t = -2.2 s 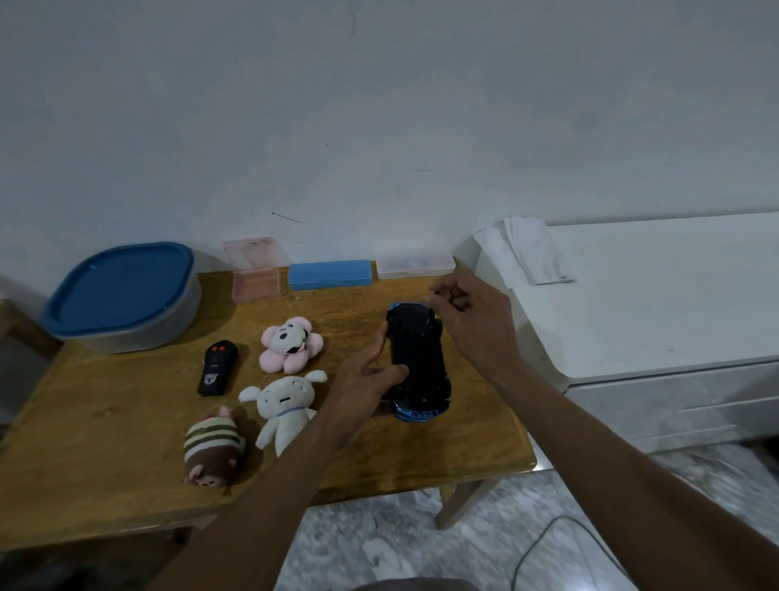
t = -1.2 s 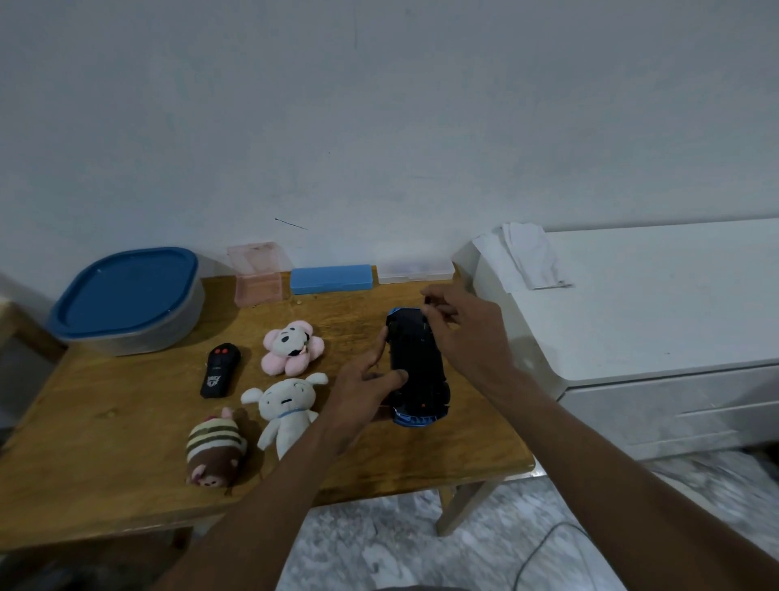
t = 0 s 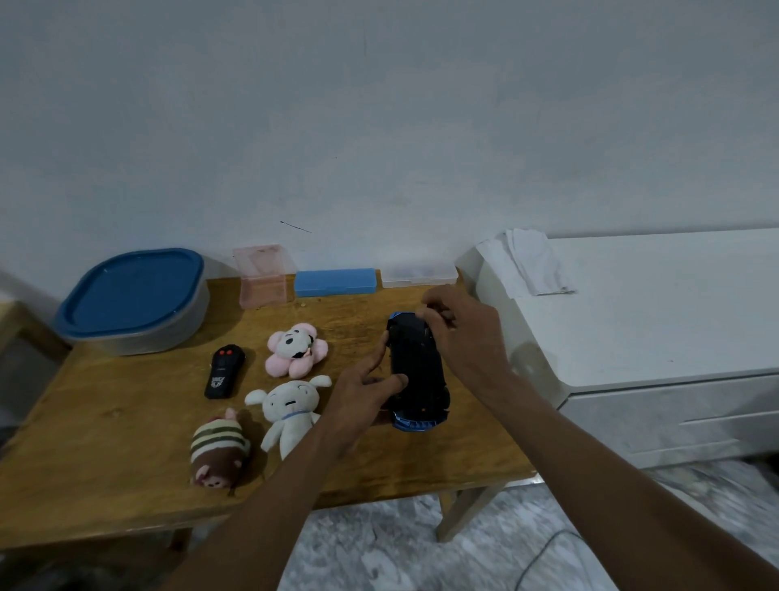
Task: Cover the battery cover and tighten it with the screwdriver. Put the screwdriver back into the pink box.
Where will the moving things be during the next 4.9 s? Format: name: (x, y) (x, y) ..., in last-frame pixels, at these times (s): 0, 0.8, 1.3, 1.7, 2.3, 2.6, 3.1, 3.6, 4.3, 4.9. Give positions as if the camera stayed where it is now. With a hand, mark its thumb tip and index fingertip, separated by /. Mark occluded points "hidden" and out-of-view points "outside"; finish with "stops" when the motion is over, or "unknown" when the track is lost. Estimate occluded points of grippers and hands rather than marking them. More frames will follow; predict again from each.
blue toy car: (416, 370) (409, 371) (399, 372) (408, 389) (432, 425) (440, 426) (448, 420) (433, 405) (429, 404) (418, 407)
small screwdriver: (428, 308) (424, 308) (410, 313) (448, 321) (485, 415) (483, 419) (483, 412) (486, 421) (486, 411) (383, 337)
left hand: (404, 378)/(388, 329) (397, 377)/(382, 330) (386, 379)/(371, 333) (397, 397)/(384, 351) (423, 436)/(404, 390) (438, 437)/(435, 421) (443, 413)/(459, 406) (458, 411)/(404, 363) (449, 390)/(392, 358) (324, 334)/(303, 310)
right hand: (422, 306)/(424, 299) (416, 305)/(420, 302) (401, 315)/(404, 301) (441, 316)/(446, 300) (480, 414)/(485, 404) (482, 413)/(481, 404) (484, 408)/(483, 398) (481, 410)/(485, 399) (481, 397)/(481, 384) (377, 322)/(374, 314)

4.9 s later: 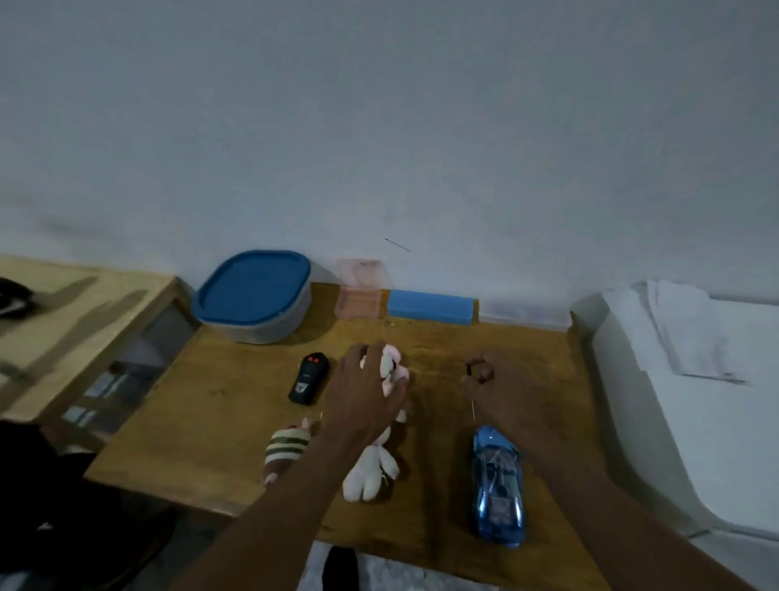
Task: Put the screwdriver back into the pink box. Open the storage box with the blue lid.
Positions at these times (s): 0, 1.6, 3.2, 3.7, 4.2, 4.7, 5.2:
small screwdriver: (471, 388) (352, 302) stops
small pink box: (359, 301) (363, 285) hidden (357, 291) stops
left hand: (407, 375)/(391, 344) (343, 311)/(343, 306) unknown
right hand: (467, 372)/(465, 363) (354, 296)/(347, 298) unknown

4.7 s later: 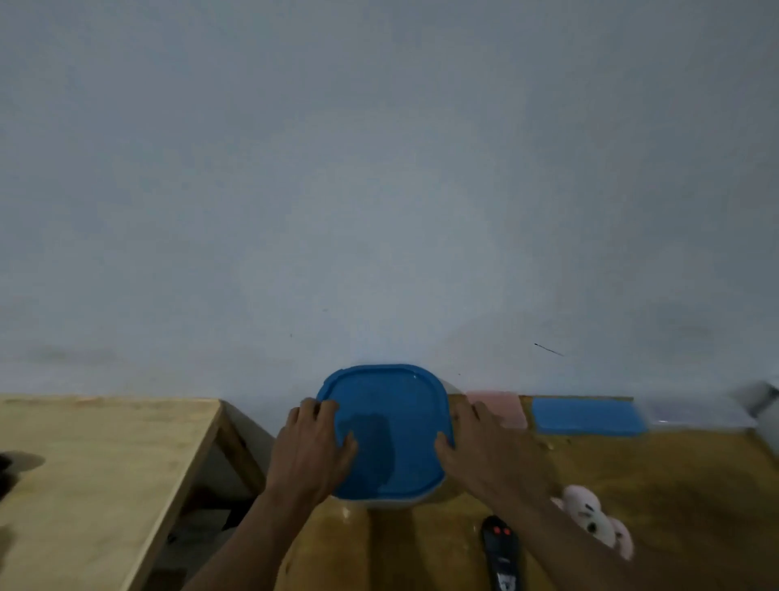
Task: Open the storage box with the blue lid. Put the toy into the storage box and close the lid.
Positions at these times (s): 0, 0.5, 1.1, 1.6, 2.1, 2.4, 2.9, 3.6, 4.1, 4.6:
blue storage box lid: (385, 431) (383, 438) (389, 445) (393, 444) (393, 443) (397, 437) (402, 466) outside outside outside
left hand: (354, 427)/(339, 400) (350, 415)/(330, 393) (355, 418)/(325, 391) (354, 416)/(324, 390) (351, 411)/(323, 377) (332, 414)/(327, 381) (333, 498)/(315, 417) outside outside outside/(450, 534)
right hand: (441, 421)/(450, 407) (411, 413)/(431, 393) (414, 416)/(454, 385) (414, 411)/(453, 378) (415, 411)/(448, 385) (435, 404)/(451, 391) (470, 479)/(466, 438) outside outside (532, 585)/(534, 544)

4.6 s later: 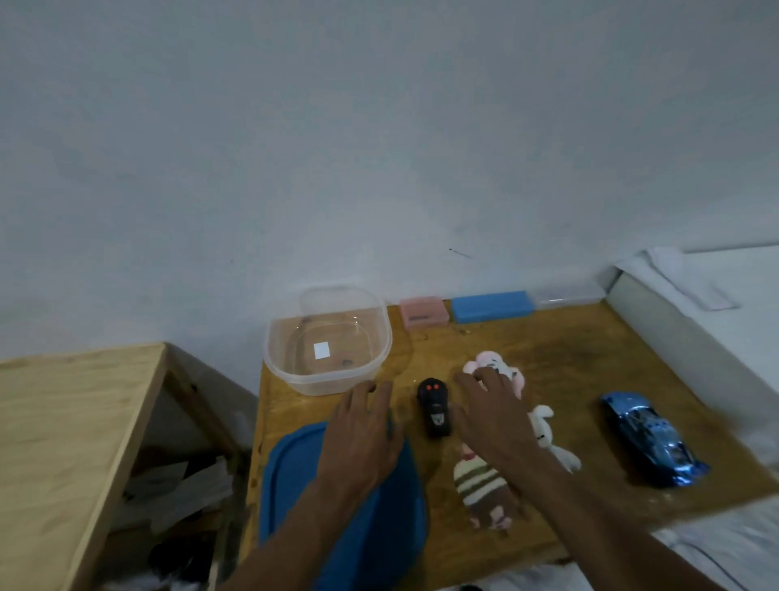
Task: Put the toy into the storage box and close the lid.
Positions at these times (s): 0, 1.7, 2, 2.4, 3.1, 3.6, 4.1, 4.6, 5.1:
black remote control: (435, 407) (328, 295) (303, 315) (305, 324) (308, 328) stops
pink flower plush: (495, 374) (397, 300) (353, 312) (349, 327) (346, 332) (349, 324) stops
white dog plush: (545, 439) (545, 439) (545, 439) (545, 439) (545, 439) (545, 439) (545, 439) (545, 439) (535, 454)
left hand: (402, 418)/(391, 375) (339, 313)/(331, 273) (308, 334)/(305, 301) (319, 327)/(304, 304) (320, 328)/(310, 308) (317, 326)/(315, 315) (430, 383)/(407, 368) (524, 476)/(489, 437) (515, 488)/(480, 448)
right hand: (452, 398)/(453, 377) (405, 300)/(392, 280) (355, 312)/(342, 296) (346, 332)/(330, 308) (345, 334)/(331, 314) (356, 306)/(360, 296) (461, 366)/(461, 355) (536, 462)/(525, 414) (529, 466)/(519, 413)

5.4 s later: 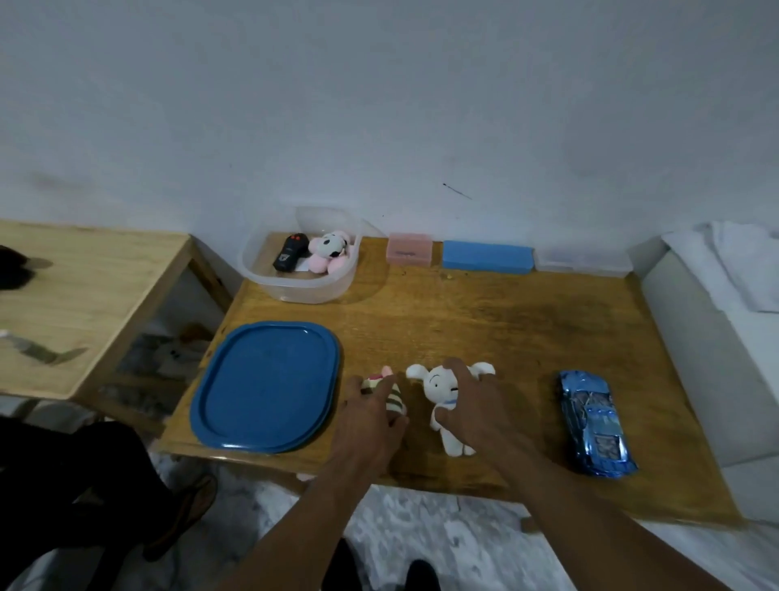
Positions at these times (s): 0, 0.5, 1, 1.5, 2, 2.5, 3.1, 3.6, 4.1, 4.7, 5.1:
blue storage box lid: (267, 385) (267, 385) (267, 385) (267, 385) (267, 385) (267, 385) (267, 385) (278, 388) (273, 331) (302, 251) (311, 255)
white dog plush: (449, 402) (380, 277) (300, 231) (312, 260) (313, 264) (311, 259) (311, 259) (311, 259) (311, 259) hidden hidden
brown striped plush: (386, 397) (300, 268) (265, 226) (287, 255) (291, 260) (269, 254) (269, 254) (269, 254) (269, 254) hidden hidden
left hand: (404, 415)/(390, 370) (324, 284)/(307, 243) (275, 240)/(271, 209) (294, 267)/(295, 237) (287, 276)/(291, 229) (253, 263)/(255, 239) (229, 378)/(223, 348) (215, 400)/(215, 365) (196, 346)/(185, 298) (243, 256)/(234, 226) (261, 255)/(254, 235)
right hand: (437, 404)/(446, 357) (363, 283)/(376, 234) (293, 236)/(309, 200) (300, 262)/(319, 233) (305, 266)/(320, 234) (287, 257)/(299, 238) (286, 384)/(310, 364) (296, 397)/(319, 376) (304, 354)/(313, 331) (338, 255)/(327, 250) (348, 250)/(343, 248)

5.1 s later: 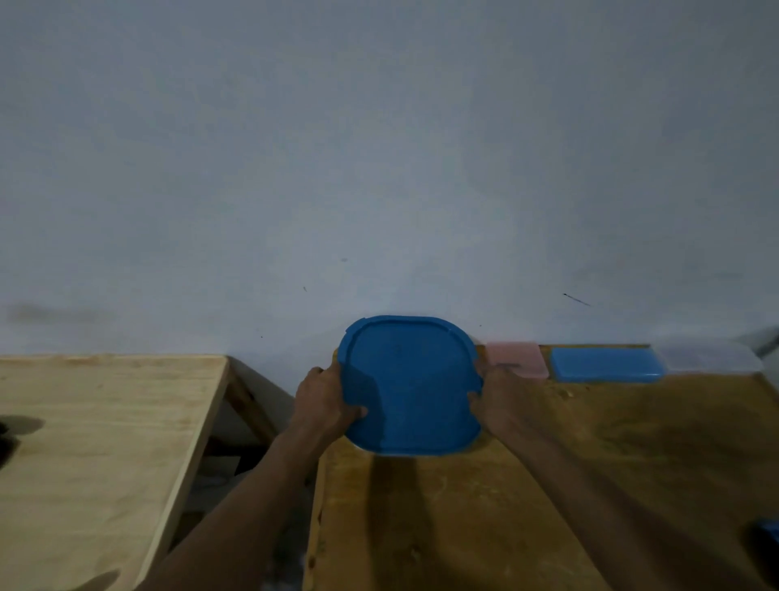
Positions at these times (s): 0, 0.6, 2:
left hand: (367, 408)/(347, 375) (367, 408)/(345, 379) (374, 430)/(370, 347)
right hand: (480, 391)/(471, 388) (477, 387)/(470, 374) (444, 429)/(450, 352)

